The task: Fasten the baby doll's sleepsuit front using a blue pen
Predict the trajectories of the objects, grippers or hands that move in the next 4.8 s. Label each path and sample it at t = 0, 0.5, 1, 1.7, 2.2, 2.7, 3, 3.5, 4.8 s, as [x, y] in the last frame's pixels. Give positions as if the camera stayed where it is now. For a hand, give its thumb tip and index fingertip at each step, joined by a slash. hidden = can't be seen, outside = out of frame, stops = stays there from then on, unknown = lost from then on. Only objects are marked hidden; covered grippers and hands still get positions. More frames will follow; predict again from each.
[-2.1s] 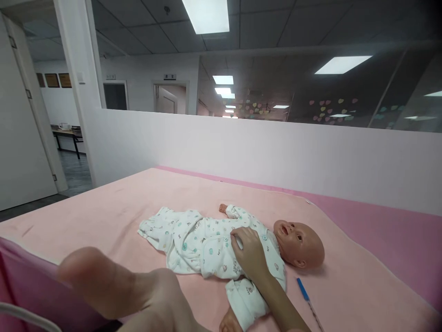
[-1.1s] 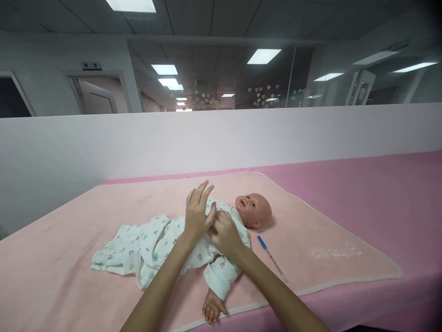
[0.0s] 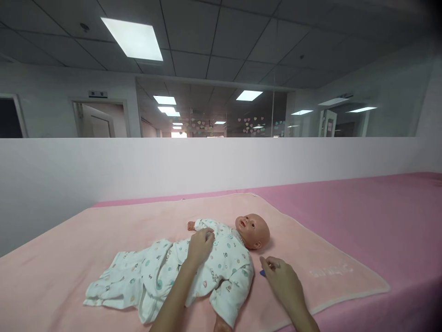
blue-capped pen: [265, 274] [216, 217] [213, 220] [211, 221] [210, 221] [210, 222] [210, 222] [205, 223] [265, 256]
left hand: [211, 234]/[215, 232] [203, 223]/[205, 224] [203, 222]/[204, 221] [200, 222]/[202, 222] [199, 225]/[201, 222] [199, 227]/[202, 224] [198, 228]/[203, 224] [199, 227]/[203, 226] [204, 229]/[206, 225]
right hand: [264, 257]/[265, 274] [218, 208]/[218, 217] [224, 211]/[219, 217] [222, 214]/[218, 217] [220, 217]/[217, 217] [220, 220]/[217, 218] [220, 220]/[217, 218] [209, 216]/[207, 222] [271, 255]/[262, 257]

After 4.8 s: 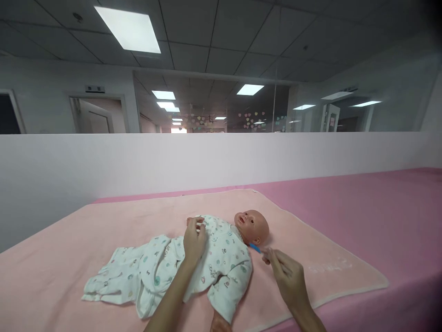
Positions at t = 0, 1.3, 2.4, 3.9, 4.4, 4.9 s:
blue-capped pen: [264, 253] [268, 262] hidden [264, 256] stops
white patterned doll sleepsuit: [178, 266] [184, 262] [186, 261] [189, 266] stops
left hand: [202, 225]/[204, 221] [231, 233]/[234, 234] [224, 230]/[227, 226] [214, 242]/[215, 241] [212, 237]/[214, 238] [213, 238]/[215, 235]
right hand: [269, 251]/[261, 253] [275, 277]/[268, 263] [230, 230]/[220, 226] [228, 234]/[223, 231] [229, 234]/[224, 233] [230, 235]/[225, 235]

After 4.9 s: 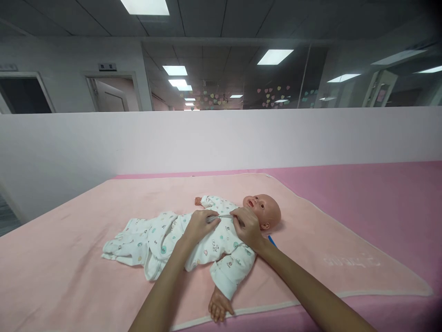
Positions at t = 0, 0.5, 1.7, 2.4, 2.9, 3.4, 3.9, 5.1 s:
left hand: [219, 219]/[221, 216] [218, 216]/[221, 215] [205, 228]/[204, 226] [206, 228]/[204, 227] [204, 231]/[205, 227] [204, 227]/[205, 225] [203, 225]/[207, 221] [235, 219]/[241, 214]

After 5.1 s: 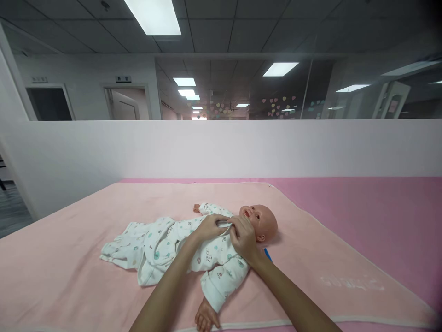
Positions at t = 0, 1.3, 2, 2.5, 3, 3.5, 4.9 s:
blue-capped pen: [268, 255] [267, 249] [222, 213] hidden hidden hidden hidden
left hand: [229, 228]/[235, 223] [213, 208]/[216, 208] [216, 208]/[216, 210] [208, 210]/[212, 206] [205, 214]/[206, 208] stops
right hand: [235, 226]/[227, 223] [291, 259]/[294, 253] [226, 215]/[223, 220] [231, 220]/[222, 214] [234, 223]/[224, 220] [265, 204]/[260, 201] [263, 211]/[252, 215]

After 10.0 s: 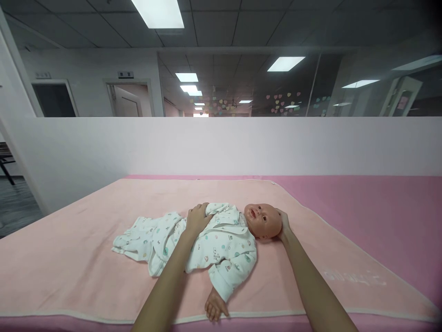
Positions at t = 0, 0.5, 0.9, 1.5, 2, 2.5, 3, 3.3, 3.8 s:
blue-capped pen: hidden hidden hidden hidden [230, 221] [230, 217] [231, 212] [240, 207] [251, 204]
left hand: [212, 213]/[209, 205] [211, 213]/[208, 204] [216, 211]/[218, 208] [219, 209]/[220, 206] [221, 210]/[223, 209] [221, 212]/[223, 209] [221, 212]/[223, 210] [223, 214]/[227, 216] [225, 217]/[228, 220]
right hand: [269, 210]/[259, 211] [283, 207]/[280, 205] [236, 221]/[233, 224] [227, 224]/[222, 225] [226, 219]/[226, 220] [227, 217]/[225, 219] [234, 213]/[227, 212] [252, 205]/[248, 202] [269, 200]/[268, 197]

